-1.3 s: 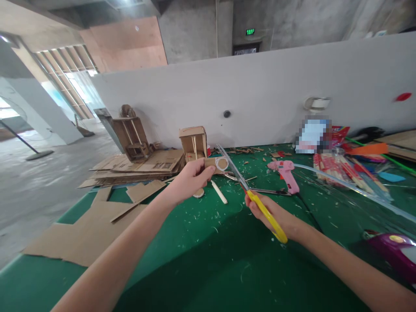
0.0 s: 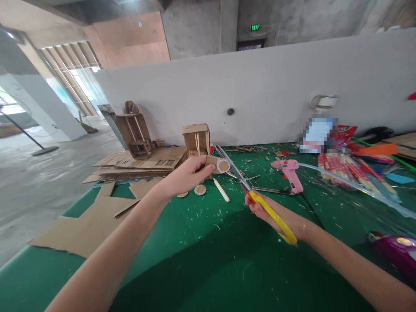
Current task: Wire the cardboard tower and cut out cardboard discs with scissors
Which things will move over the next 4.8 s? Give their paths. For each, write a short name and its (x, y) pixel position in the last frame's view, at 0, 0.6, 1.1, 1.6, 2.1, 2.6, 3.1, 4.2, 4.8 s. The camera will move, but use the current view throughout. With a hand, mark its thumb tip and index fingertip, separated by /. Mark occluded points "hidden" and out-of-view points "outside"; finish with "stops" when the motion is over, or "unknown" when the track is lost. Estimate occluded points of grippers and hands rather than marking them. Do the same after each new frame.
cardboard strip with white ring template: (218, 165) (216, 166) (216, 155) (218, 159) (219, 160) (217, 160) (214, 161) stops
left hand: (216, 167)/(206, 176) (216, 165)/(204, 175) (219, 161)/(216, 164) (223, 165)/(220, 168) (225, 166)/(220, 170) (221, 166)/(217, 170) (215, 166)/(212, 171) (214, 170)/(214, 173) (218, 167)/(208, 173)
right hand: (250, 207)/(251, 211) (248, 208)/(253, 213) (248, 207)/(242, 204) (248, 202)/(252, 214) (248, 203)/(250, 213) (247, 204)/(252, 215) (247, 205)/(257, 214) (250, 208)/(254, 210) (248, 205)/(258, 213)

